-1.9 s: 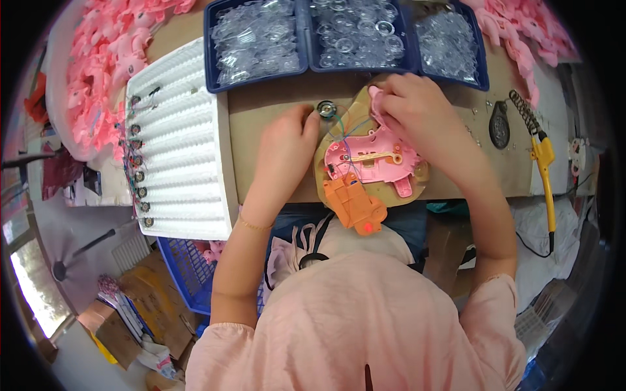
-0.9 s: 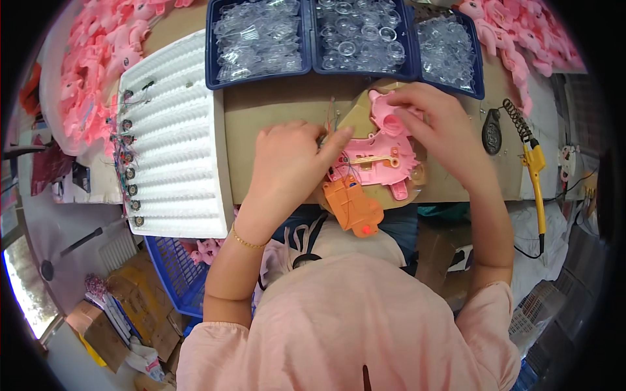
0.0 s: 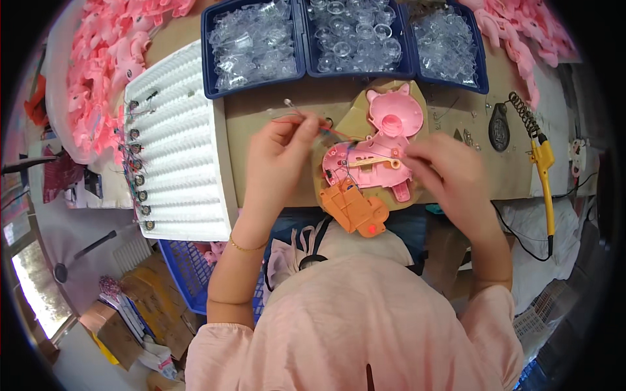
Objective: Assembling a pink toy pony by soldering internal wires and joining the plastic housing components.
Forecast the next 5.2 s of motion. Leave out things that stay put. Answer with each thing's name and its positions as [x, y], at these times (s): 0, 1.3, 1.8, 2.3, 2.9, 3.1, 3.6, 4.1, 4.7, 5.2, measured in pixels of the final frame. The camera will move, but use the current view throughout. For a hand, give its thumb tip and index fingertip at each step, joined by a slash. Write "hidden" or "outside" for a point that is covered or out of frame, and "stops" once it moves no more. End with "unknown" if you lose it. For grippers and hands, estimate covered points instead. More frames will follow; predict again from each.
orange plastic battery module with wires: [354, 207] [354, 207] [354, 207] [356, 205] [363, 170] [364, 166] [365, 163] [384, 163] [386, 153] [386, 161]
left hand: [322, 121]/[326, 116] [354, 142]/[353, 132] [362, 135]/[362, 124] [350, 126]/[348, 126] [322, 189]/[326, 170] [326, 203]/[337, 180] [333, 199]/[341, 166] [367, 185]/[377, 153] [380, 174]/[375, 151] [366, 180]/[378, 155]
right hand: [407, 156]/[408, 145] [379, 163]/[374, 152] [379, 159]/[374, 151] [375, 235]/[384, 191] [404, 180]/[375, 152] [406, 186]/[373, 148] [403, 188]/[400, 138] [404, 182]/[411, 150] [396, 166]/[407, 166] [403, 175]/[404, 142]

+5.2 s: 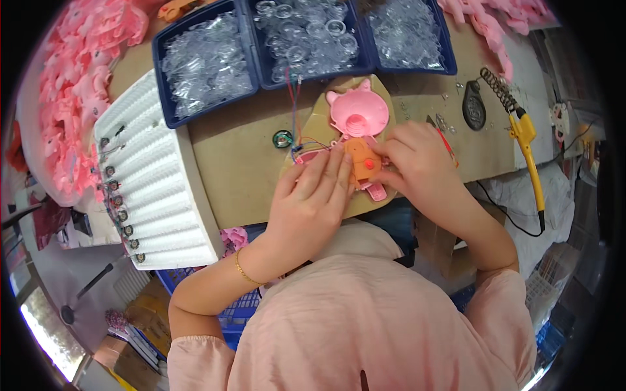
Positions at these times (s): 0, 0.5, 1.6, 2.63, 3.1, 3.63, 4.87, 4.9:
orange plastic battery module with wires: [358, 163] [345, 174] stops
small round speaker: [283, 139] [287, 128] [373, 130] [353, 126] [352, 122] hidden [362, 126] [362, 126]
left hand: [342, 184]/[350, 158] [313, 158]/[300, 146] [336, 163]/[335, 151] [327, 154]/[324, 148] [329, 148]/[324, 142] [295, 140]/[295, 139] [288, 153]/[286, 147] [287, 151]/[284, 147]
right hand: [378, 174]/[375, 141] [285, 124]/[286, 122] [381, 141]/[376, 123] [364, 125]/[367, 120] [361, 123]/[364, 117] [315, 127]/[318, 122] [376, 129]/[378, 130] [373, 130]/[376, 132]

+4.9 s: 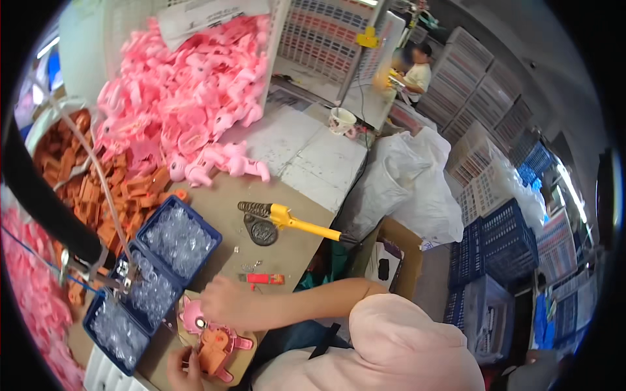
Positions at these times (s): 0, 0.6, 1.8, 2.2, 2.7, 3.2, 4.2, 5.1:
left hand: [192, 354]/[189, 353] [208, 351]/[200, 343] [217, 360]/[210, 349] [220, 352]/[211, 341] [237, 356]/[230, 343] [240, 364]/[228, 345] [246, 363]/[235, 351] [259, 353]/[243, 334]
right hand: [213, 313]/[217, 312] [222, 356]/[217, 353] [230, 323]/[232, 318] [255, 325]/[251, 321] [271, 337]/[268, 331] [234, 313]/[228, 310] [243, 320]/[235, 317] [152, 285]/[138, 281]

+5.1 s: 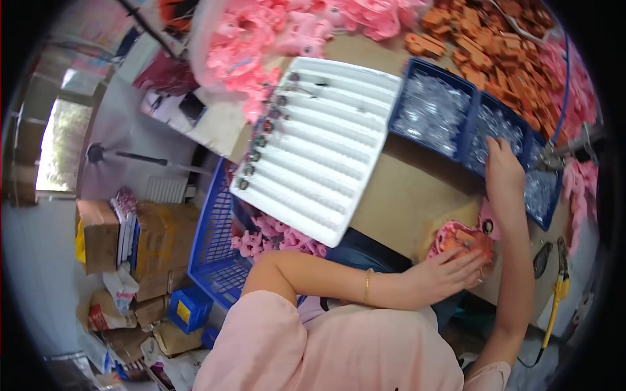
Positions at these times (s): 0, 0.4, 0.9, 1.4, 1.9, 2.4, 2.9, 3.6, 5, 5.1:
pink pony shell half with eye: hidden outside [306, 10] [463, 167] [451, 256] [473, 214] [456, 197] [457, 202] [469, 232] [469, 230]
small clear plastic dome: hidden hidden hidden hidden hidden [504, 282] [486, 278] [481, 266] hidden hidden
left hand: [450, 288]/[475, 273] [383, 73]/[386, 58] [325, 16]/[308, 14] [460, 236]/[456, 189] [439, 285]/[462, 264] [471, 229]/[473, 214] [428, 211]/[426, 188] [437, 213]/[430, 188] [455, 252]/[458, 231] [451, 256]/[455, 234]
right hand: [494, 157]/[491, 140] [490, 160]/[493, 143] [489, 153]/[489, 141] [482, 239]/[484, 223] [516, 234]/[514, 216] [505, 285]/[512, 263] [483, 288]/[491, 270] [479, 282]/[485, 267] [462, 254]/[473, 252] [463, 255]/[472, 254]

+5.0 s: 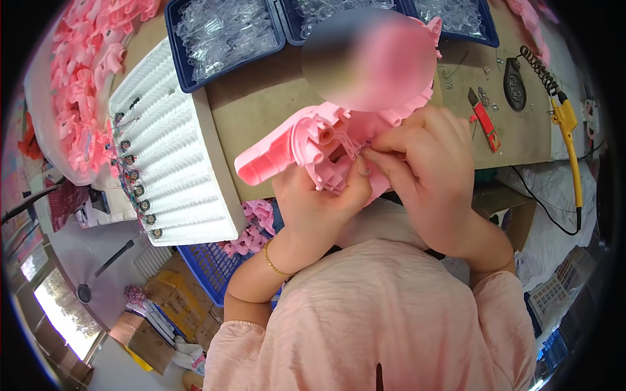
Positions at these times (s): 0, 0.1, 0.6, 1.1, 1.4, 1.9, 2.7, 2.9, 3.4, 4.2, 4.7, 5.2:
pink pony shell half with eye: [342, 132] [346, 127] [424, 123] [427, 109] [424, 111] [356, 127] [365, 107] [366, 107] [353, 127] [387, 126] [389, 87] [394, 110]
left hand: [363, 160]/[344, 130] [364, 166]/[347, 136] [364, 151]/[381, 108] [370, 171]/[390, 141] [373, 186]/[411, 154] [363, 189]/[377, 164] [371, 174]/[389, 138] [364, 181]/[383, 149] [370, 189]/[392, 156] [333, 194]/[339, 170] [384, 161]/[366, 90] [379, 166]/[401, 110]
right hand: [376, 156]/[384, 148] [378, 156]/[385, 151] [459, 68]/[430, 18] [428, 141]/[393, 98] [415, 133]/[389, 96] [364, 117]/[365, 80] [408, 157]/[413, 145] [433, 161]/[436, 142] [355, 150]/[343, 120] [419, 161]/[369, 109] [411, 155]/[364, 114] [415, 173]/[413, 192]

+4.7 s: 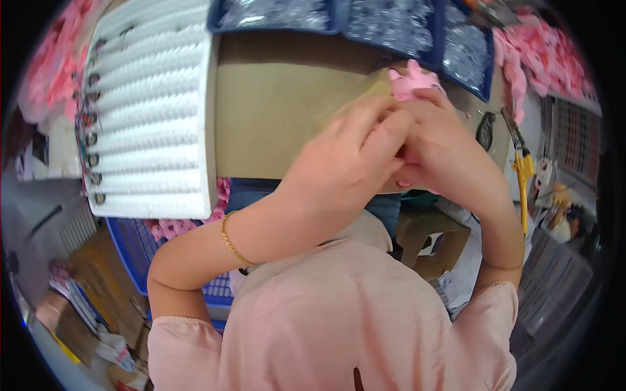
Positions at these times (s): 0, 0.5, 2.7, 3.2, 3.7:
pink pony shell half with eye: [411, 108] [397, 126] [401, 134] stops
black auto-feed power screwdriver: [499, 12] hidden [557, 79] [557, 100] [554, 122]
left hand: [396, 166]/[415, 105] [377, 170]/[410, 128] [411, 157]/[420, 102] [388, 136]/[414, 97] [400, 135]/[414, 102]
right hand: [404, 167]/[377, 121] [404, 182]/[396, 199] unknown

